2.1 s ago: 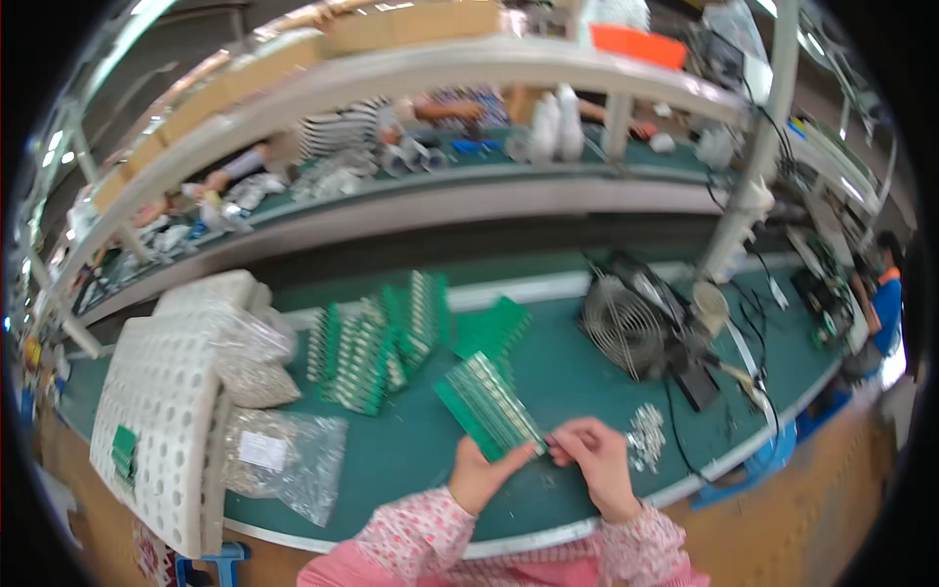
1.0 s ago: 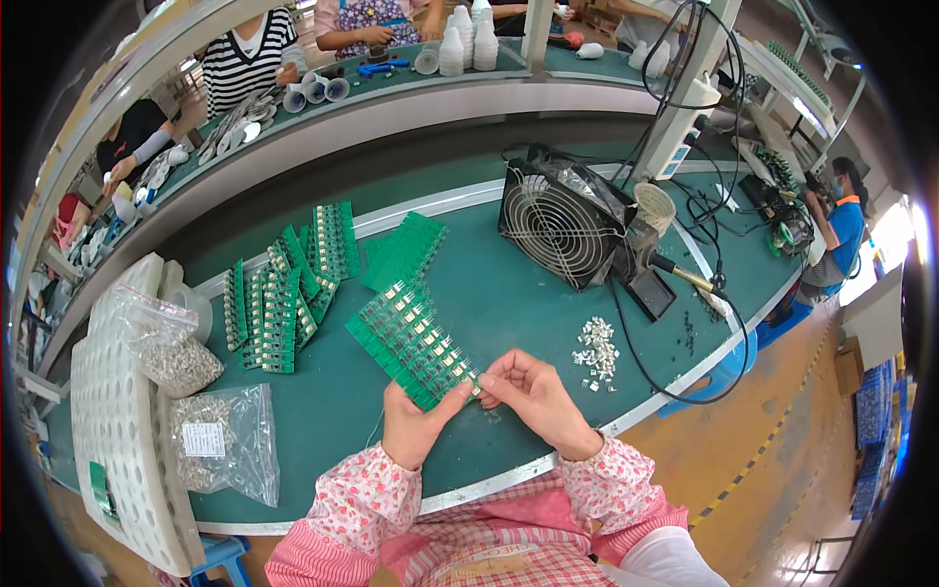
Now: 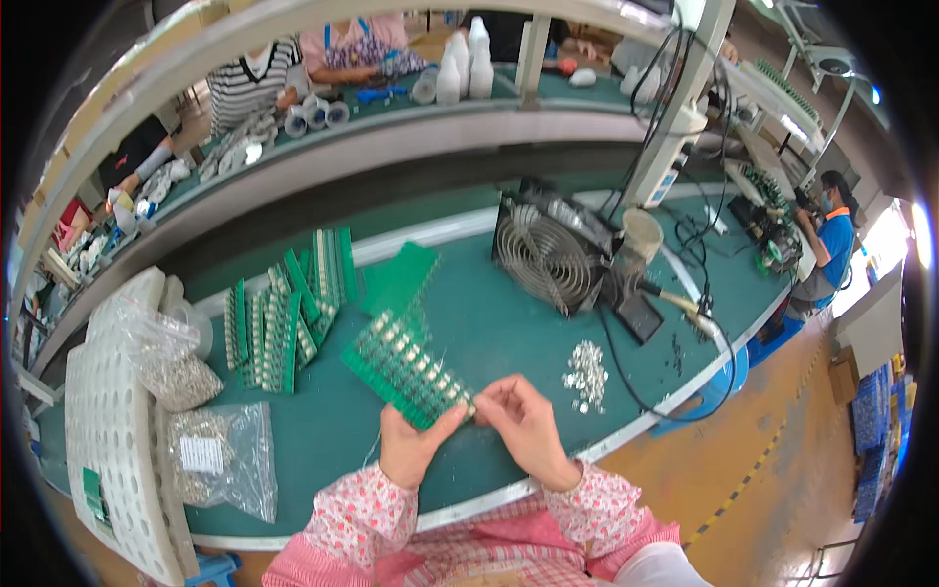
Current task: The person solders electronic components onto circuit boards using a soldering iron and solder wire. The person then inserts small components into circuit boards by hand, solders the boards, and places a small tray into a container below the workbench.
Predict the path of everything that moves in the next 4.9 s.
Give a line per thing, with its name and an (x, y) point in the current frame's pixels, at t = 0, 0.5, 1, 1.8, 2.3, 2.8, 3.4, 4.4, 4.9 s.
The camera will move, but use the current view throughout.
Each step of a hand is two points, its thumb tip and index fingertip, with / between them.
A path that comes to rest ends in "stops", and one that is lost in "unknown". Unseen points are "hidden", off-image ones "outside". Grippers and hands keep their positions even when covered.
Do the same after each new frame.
green circuit board with connectors: (406, 371) (416, 385) (430, 421) (426, 449) (427, 452) (417, 458) stops
soldering iron: (663, 295) (663, 295) (663, 295) (663, 295) (683, 305) (600, 477) (583, 498) (569, 495) (576, 502)
solder wire: (371, 448) (358, 422) (342, 392) (448, 420) (411, 449) (376, 474) stops
left hand: (460, 411)/(451, 395) (449, 430)/(429, 391) (429, 431)/(412, 397) (454, 467)/(446, 452) (460, 473)/(456, 461) (456, 489)/(458, 473) stops
right hand: (480, 403)/(481, 397) (482, 421)/(478, 421) (490, 435)/(493, 431) (544, 414)/(559, 383) (675, 294)/(654, 289) (578, 478)/(602, 456) (557, 503)/(587, 477) (546, 497)/(569, 483) (564, 510)/(594, 486)

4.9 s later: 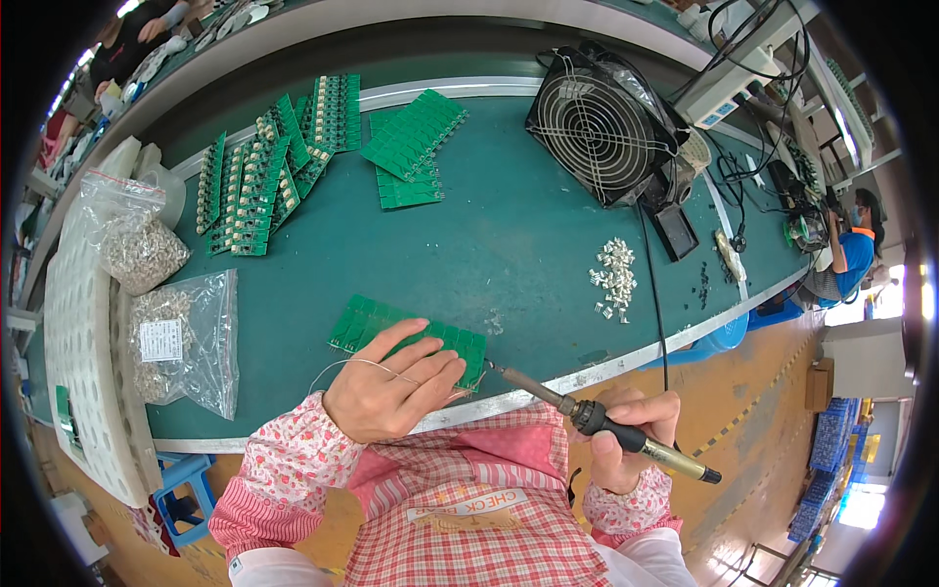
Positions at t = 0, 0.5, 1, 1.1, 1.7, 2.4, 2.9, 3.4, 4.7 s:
green circuit board with connectors: (408, 340) (409, 342) (408, 341) (409, 341) (414, 329) (442, 335) (422, 332) (428, 336) (432, 338)
soldering iron: (616, 430) (610, 437) (592, 423) (592, 426) (578, 381) (557, 355) (611, 416) (609, 412) (567, 391)
solder wire: (362, 361) (361, 360) (362, 361) (363, 361) (388, 316) (380, 291) (370, 320) (370, 312) (327, 331)
left hand: (453, 389)/(458, 364) (451, 390)/(459, 364) (451, 390)/(459, 364) (451, 391)/(458, 365) (465, 371)/(471, 340) (456, 348)/(456, 323) (455, 365)/(453, 340) (455, 363)/(452, 330) (414, 364)/(420, 326)
right hand: (580, 433)/(620, 409) (572, 443)/(612, 418) (557, 419)/(581, 403) (555, 422)/(581, 405) (533, 380)/(553, 347) (516, 363)/(539, 326) (572, 415)/(604, 394) (574, 407)/(602, 386) (536, 385)/(554, 369)

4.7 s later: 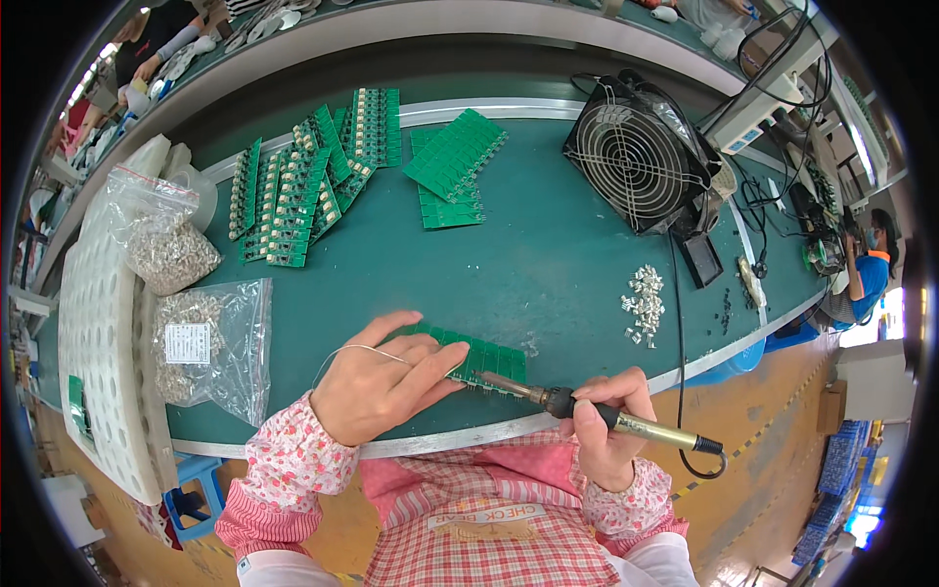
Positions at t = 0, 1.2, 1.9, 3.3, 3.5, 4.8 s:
green circuit board with connectors: (467, 357) (460, 357) (481, 323) (465, 314) stops
soldering iron: (599, 414) (579, 420) (764, 275) (744, 253) stops
solder wire: (367, 348) (365, 363) (406, 267) (389, 251) (343, 261) hidden
left hand: (451, 382)/(461, 348) (450, 390)/(457, 359) (459, 328)/(472, 276) (415, 263)/(419, 267) (374, 252)/(381, 265) (261, 513)/(271, 468)
right hand: (569, 407)/(587, 393) (553, 411)/(574, 401) (759, 258)/(754, 260) (586, 324)/(588, 313) (582, 147)/(583, 137) (305, 507)/(272, 502)

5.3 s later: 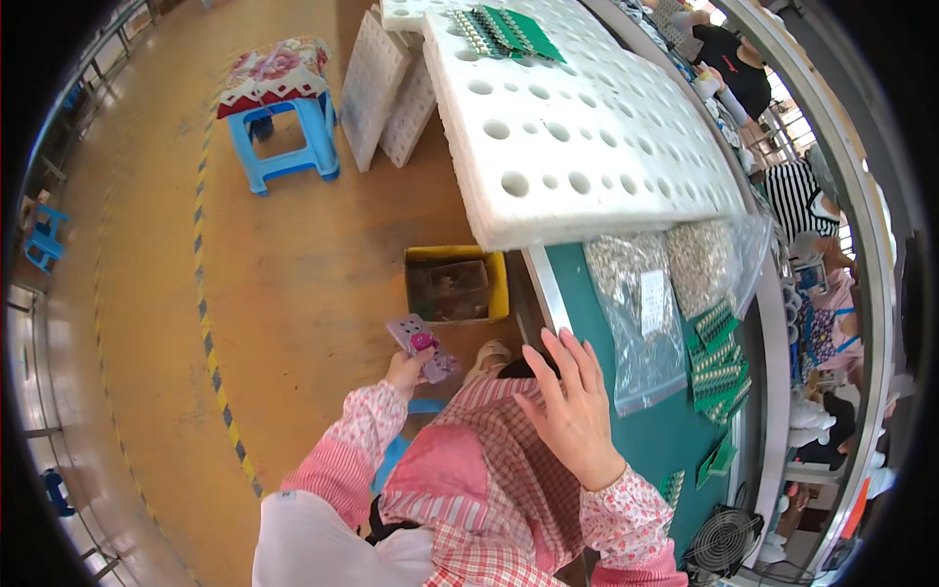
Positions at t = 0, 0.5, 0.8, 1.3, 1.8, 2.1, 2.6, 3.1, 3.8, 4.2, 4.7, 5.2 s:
solder wire: hidden hidden hidden hidden (398, 341) (371, 366) (513, 345) hidden hidden hidden hidden hidden
pink phone: (421, 346) (463, 294) (469, 298) (448, 293) (448, 293) hidden hidden hidden hidden hidden hidden hidden
small orange tray of components: (857, 509) (857, 509) (857, 509) (857, 509) (857, 509) (857, 509) (857, 509) (857, 509) (857, 509) (857, 509) (846, 511) outside
clear zip bag of small components: (714, 264) (714, 264) (714, 264) (714, 264) (714, 264) (714, 264) (714, 264) (718, 284) (709, 270) stops
left hand: (432, 349)/(434, 345) (480, 313)/(474, 312) (485, 329)/(480, 333) (478, 361)/(490, 375) (414, 338)/(433, 370) (386, 356)/(413, 384) (540, 354)/(550, 362) (726, 313)/(757, 304) (765, 256)/(760, 245) (738, 258)/(738, 253) (671, 439)/(679, 440) (642, 451)/(639, 450)
right hand: (527, 397)/(530, 355) (535, 439)/(546, 397) (542, 456)/(551, 427) (520, 413)/(528, 384) (519, 383)/(525, 367) (509, 380)/(520, 363) (515, 435)/(524, 417) (578, 486)/(581, 473) (570, 483)/(576, 472) (608, 516)/(617, 500) (840, 513)/(842, 524) outside

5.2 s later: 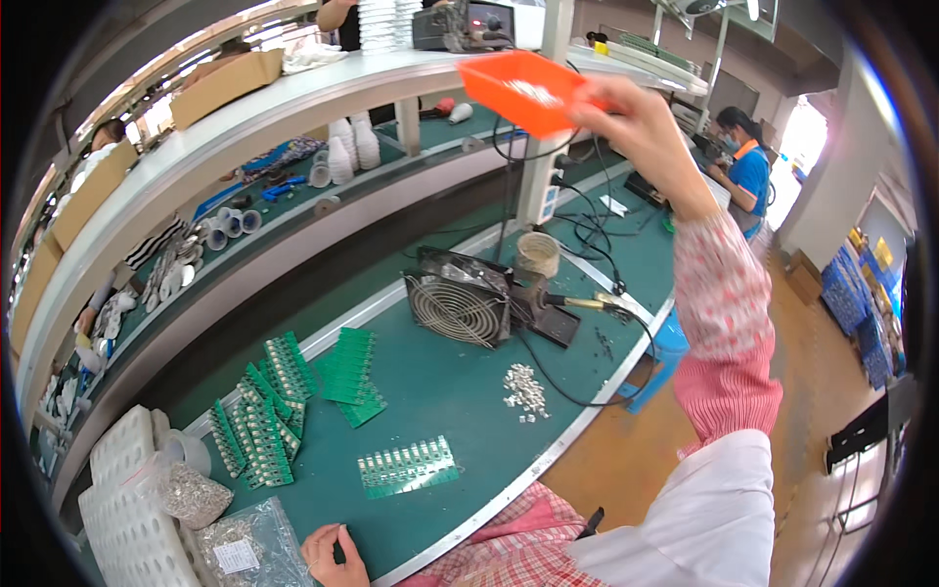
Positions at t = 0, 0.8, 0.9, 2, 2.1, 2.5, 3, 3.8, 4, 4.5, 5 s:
small orange tray of components: (528, 92) (584, 282) (579, 281) (587, 263) (586, 259) (626, 275) (580, 275) (574, 274) stops
left hand: (340, 535)/(340, 538) (338, 530)/(334, 533) (337, 531)/(334, 533) (335, 531)/(333, 535) (335, 530)/(333, 534) (338, 524)/(332, 528) (327, 522)/(321, 531) (326, 532)/(327, 535) (319, 532)/(321, 535) (311, 536)/(320, 538) (307, 540)/(326, 548)
right hand: (574, 118)/(576, 111) (600, 307)/(605, 299) (593, 313)/(600, 301) (594, 286)/(599, 253) (592, 286)/(600, 252) (631, 294)/(631, 274) (583, 302)/(594, 270) (613, 278)/(612, 254) (632, 342)/(624, 330) (669, 345)/(652, 328) (595, 274)/(603, 267)

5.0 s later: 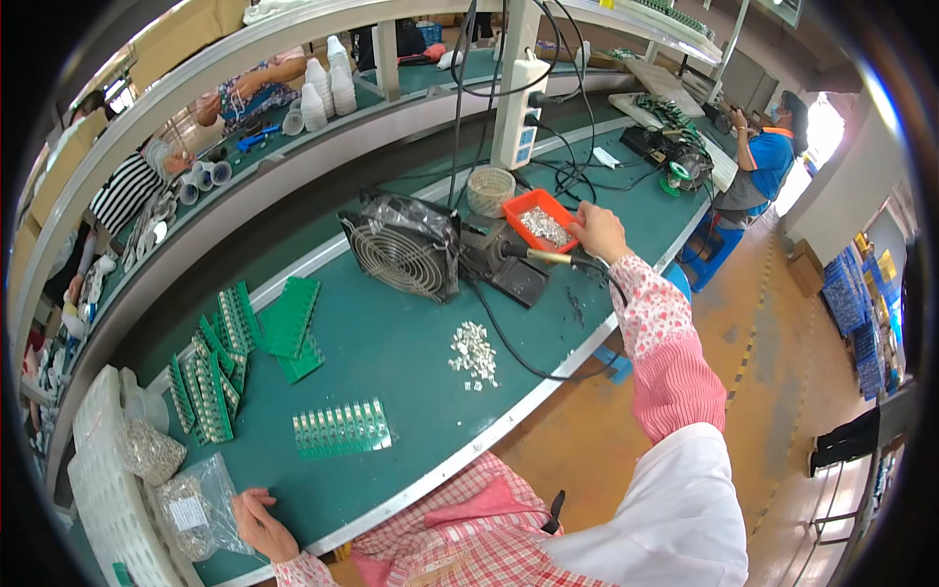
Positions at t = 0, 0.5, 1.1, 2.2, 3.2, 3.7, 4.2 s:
small orange tray of components: (541, 223) (545, 225) (542, 231) (515, 266) (302, 583) outside outside
left hand: (245, 496)/(266, 505) (244, 501)/(267, 507) (278, 483)/(298, 507) (283, 493)/(314, 503) outside outside outside
right hand: (573, 227)/(583, 220) (574, 225)/(586, 221) (518, 205)/(521, 188) (548, 232)/(554, 218) outside outside/(291, 574) outside

